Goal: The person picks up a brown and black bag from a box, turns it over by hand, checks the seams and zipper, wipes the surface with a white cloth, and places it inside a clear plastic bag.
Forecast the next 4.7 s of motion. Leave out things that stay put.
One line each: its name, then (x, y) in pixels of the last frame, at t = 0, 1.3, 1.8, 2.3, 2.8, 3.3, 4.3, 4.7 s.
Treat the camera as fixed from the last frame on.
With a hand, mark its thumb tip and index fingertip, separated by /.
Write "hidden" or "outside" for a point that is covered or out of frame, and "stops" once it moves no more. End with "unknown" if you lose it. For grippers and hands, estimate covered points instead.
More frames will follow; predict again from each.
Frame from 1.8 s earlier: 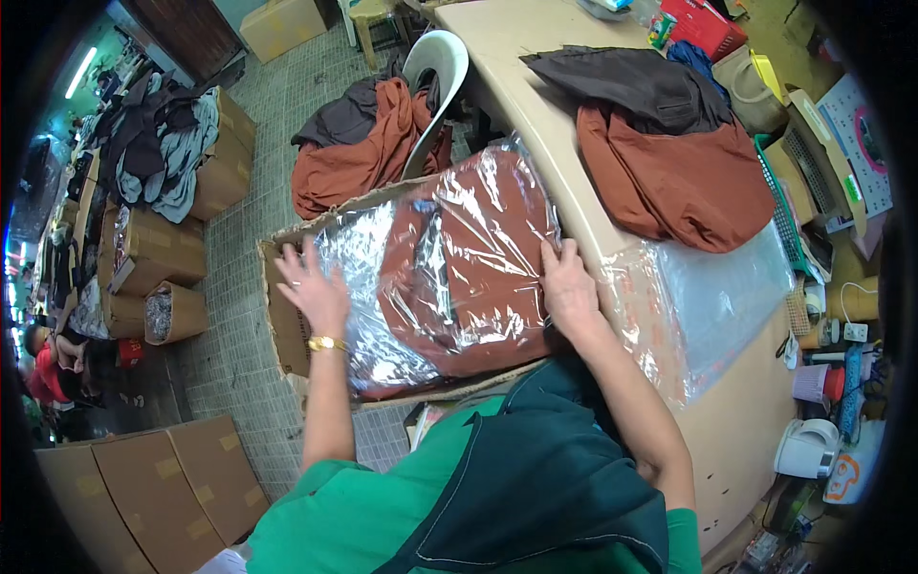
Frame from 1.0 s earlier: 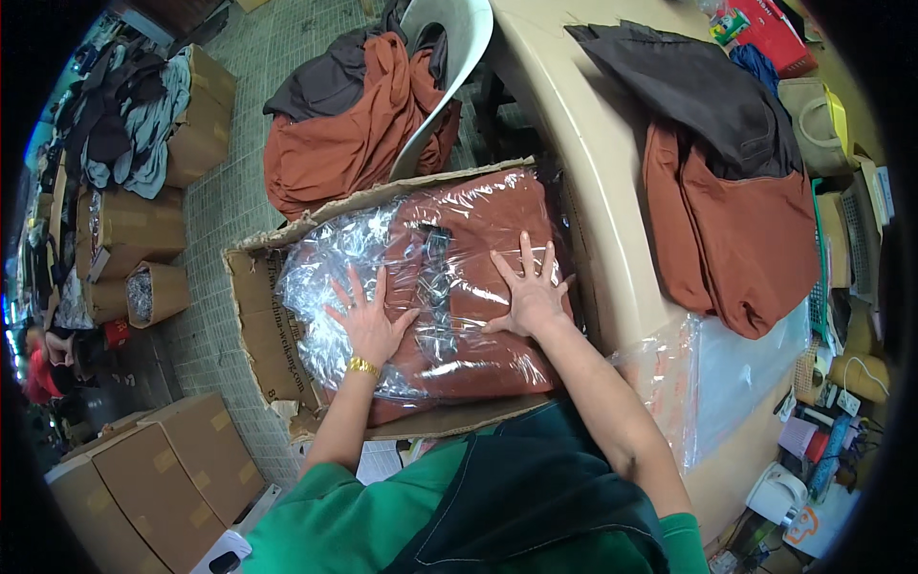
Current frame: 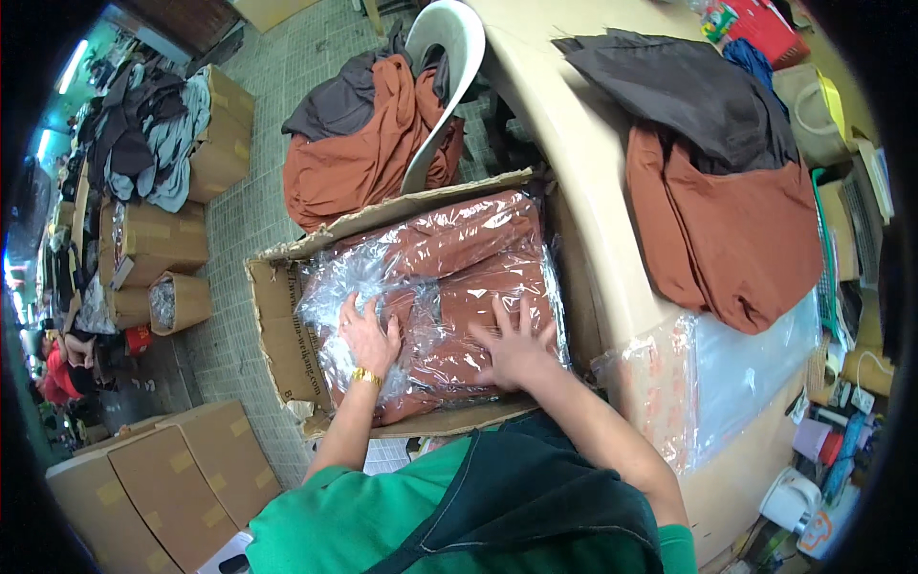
brown and black fabric bag: (710, 175) (735, 197) (679, 395) (673, 430) (667, 430) (668, 433) stops
small black thread snips: hidden (790, 394) (767, 468) (708, 481) (727, 462) (711, 461) (714, 468) (717, 472)
left hand: (403, 320)/(380, 289) (795, 180)/(776, 186) (654, 500)/(690, 481) (689, 426)/(701, 417) (702, 422)/(711, 416) (711, 428)/(711, 427) (708, 439)/(708, 436) (753, 349)/(753, 317)
right hand: (477, 378)/(475, 325) (779, 396)/(784, 397) (756, 477)/(767, 463) (709, 465)/(705, 469) (720, 457)/(729, 446) (701, 454)/(714, 452) (704, 457)/(716, 461) (709, 451)/(718, 455)

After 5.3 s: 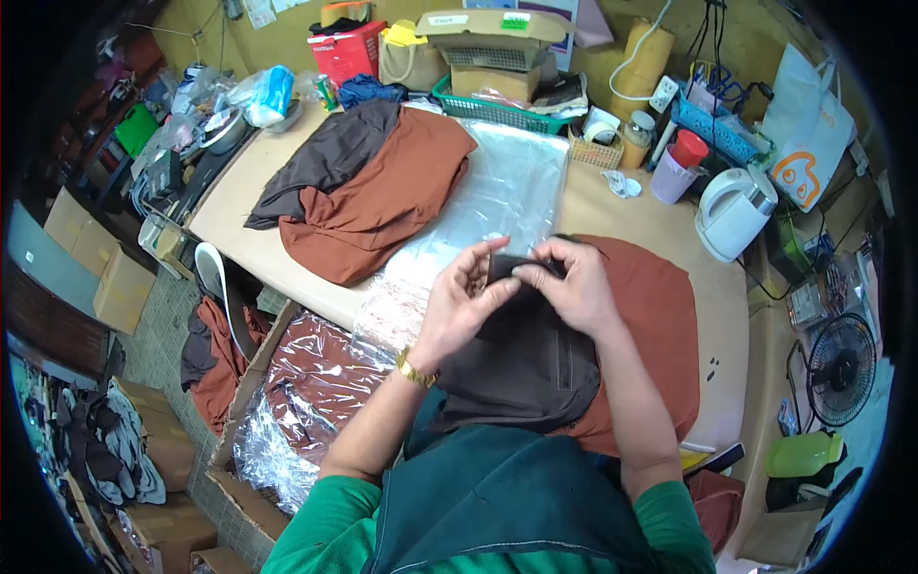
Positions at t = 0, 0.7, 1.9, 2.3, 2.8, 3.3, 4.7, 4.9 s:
brown and black fabric bag: (577, 342) (572, 352) (579, 352) (581, 341) (587, 316) (610, 304) stops
small black thread snips: (552, 267) (536, 323) (595, 279) (692, 240) hidden hidden (520, 307) (539, 300)
left hand: (515, 283)/(509, 243) (499, 300)/(503, 291) (371, 250)/(405, 233) (487, 317)/(481, 320) (485, 321)/(456, 342) (450, 288)/(462, 317) (460, 290)/(478, 319) (431, 281)/(442, 273)
right hand: (518, 274)/(528, 261) (514, 323)/(537, 328) (571, 272)/(576, 282) (668, 224)/(664, 233) (599, 316)/(586, 281) (626, 286)/(622, 259) (526, 318)/(540, 308) (528, 308)/(549, 283)

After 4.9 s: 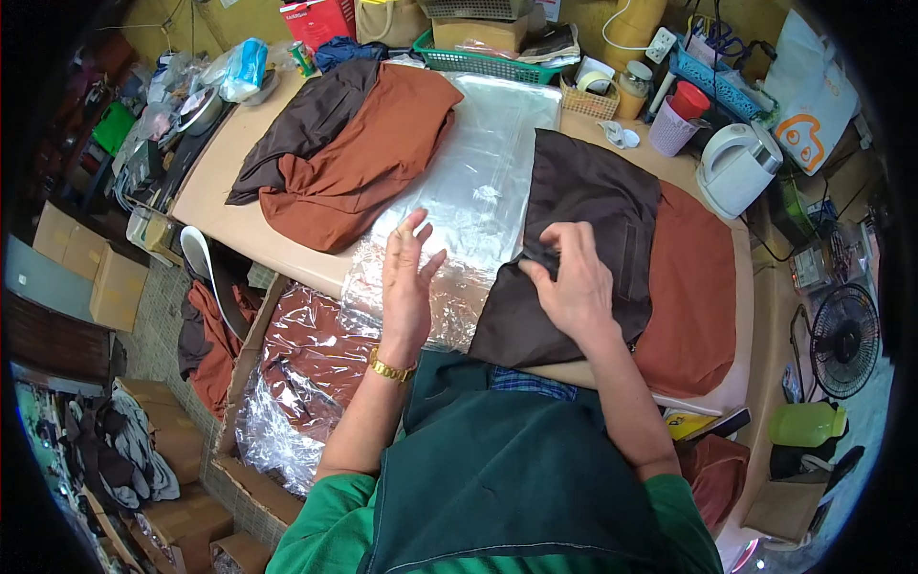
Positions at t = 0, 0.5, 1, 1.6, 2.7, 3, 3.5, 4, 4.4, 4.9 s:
brown and black fabric bag: (617, 263) (634, 248) (635, 253) (640, 255) (642, 258) (639, 257) (610, 285) (595, 293) (502, 189) (526, 254)
small black thread snips: (541, 255) (547, 264) (553, 272) (563, 281) (552, 278) (570, 282) (526, 350) (611, 287) (658, 247) (685, 221)
left hand: (422, 238)/(434, 229) (499, 294)/(496, 304) (501, 274)/(495, 271) (488, 271)/(498, 274) (480, 272)/(498, 284) (463, 273)/(482, 288) (316, 255)/(295, 232) (456, 344)/(450, 324) (406, 438)/(407, 356) outside
right hand: (530, 263)/(551, 237) (527, 262)/(519, 222) (531, 268)/(545, 262) (541, 277)/(555, 268) (543, 283)/(560, 263) (545, 291)/(562, 262) (503, 356)/(502, 343) (569, 168)/(582, 157) (702, 39)/(683, 34) (663, 208)/(657, 205)

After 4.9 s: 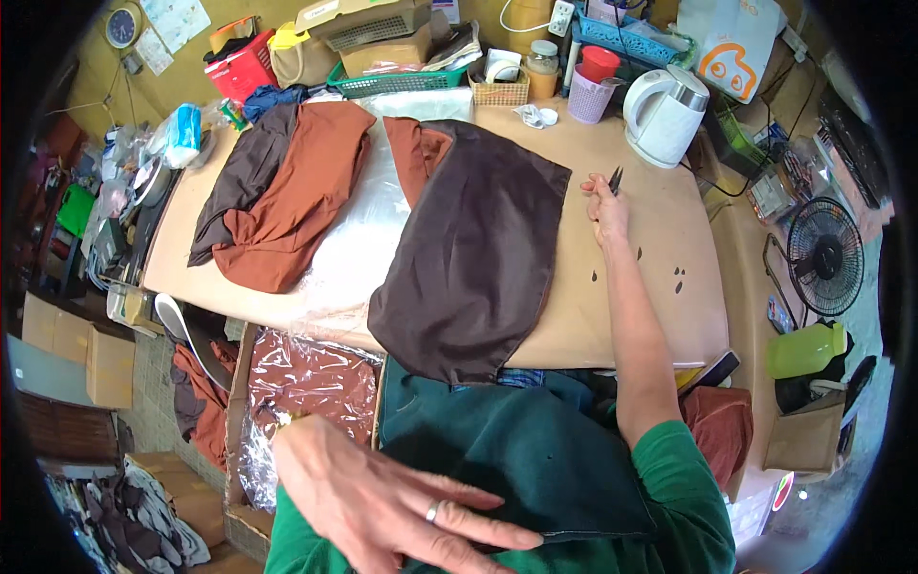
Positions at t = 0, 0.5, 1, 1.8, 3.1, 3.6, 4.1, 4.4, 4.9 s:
brown and black fabric bag: (466, 244) (466, 244) (466, 244) (459, 241) (459, 232) (481, 246) (498, 245) (520, 255) (420, 198)
small black thread snips: (614, 181) (587, 179) (594, 172) hidden (572, 143) stops
left hand: outside (494, 550)/(510, 542) (509, 560)/(515, 563) (506, 431)/(505, 383) (558, 303)/(564, 274) outside (399, 227)/(395, 197) (531, 300)/(540, 256) (370, 122)/(373, 104)
right hand: (591, 174)/(585, 173) (573, 178)/(575, 185) (578, 171)/(580, 174) (549, 185)/(565, 180) (576, 260)/(557, 219) (572, 299)/(586, 271) (579, 293)/(589, 285) (563, 273)/(566, 259) (515, 216)/(524, 199)

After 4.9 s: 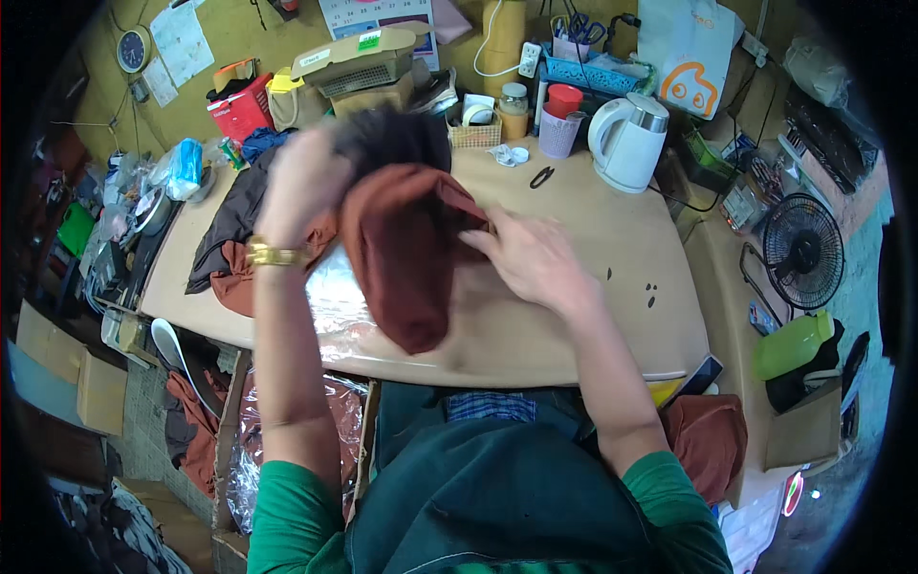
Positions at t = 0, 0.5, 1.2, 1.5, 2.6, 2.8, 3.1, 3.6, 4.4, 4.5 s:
brown and black fabric bag: (404, 230) (410, 287) (486, 260) (523, 260) (471, 229) (513, 198) (485, 271) (468, 250) (430, 291) (440, 291)
left hand: (361, 160)/(364, 145) (507, 359)/(522, 318) (422, 159)/(438, 129) (449, 273)/(455, 264) (491, 345)/(509, 335) (414, 261)/(423, 257) (492, 320)/(489, 313) (474, 334)/(483, 316) (425, 330)/(409, 313) (456, 351)/(445, 339)
right hand: (486, 241)/(495, 227) (484, 354)/(496, 280) (508, 361)/(514, 349) (524, 371)/(506, 342) (467, 279)/(470, 248) (473, 249)/(480, 224) (451, 296)/(461, 261) (474, 231)/(497, 195) (486, 354)/(488, 327) (522, 334)/(534, 318)

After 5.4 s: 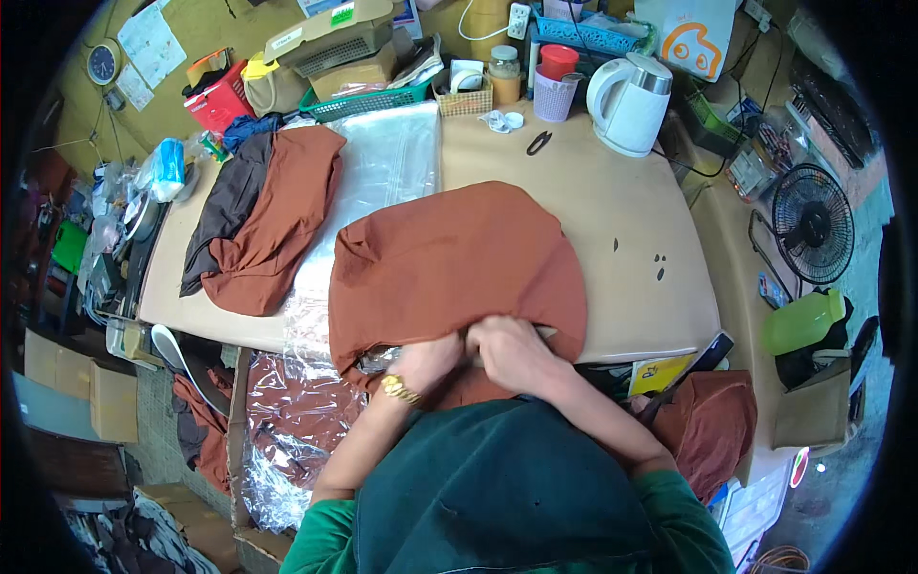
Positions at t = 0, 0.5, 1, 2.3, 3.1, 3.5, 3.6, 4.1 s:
brown and black fabric bag: (459, 276) (491, 256) (545, 266) (556, 308) (555, 295) (556, 292) (549, 292) (554, 300)
left hand: (467, 326)/(465, 301) (474, 331)/(470, 300) (551, 330)/(551, 321) (525, 235)/(515, 255) (463, 266)/(465, 276) (445, 285)/(469, 263) (446, 262)/(467, 242) (519, 252)/(526, 245)
right hand: (485, 340)/(482, 343) (545, 273)/(555, 255) (503, 300)/(492, 281) (616, 331)/(614, 306) (568, 312)/(564, 289) (593, 322)/(587, 299) (602, 325)/(597, 303) (618, 330)/(612, 309)

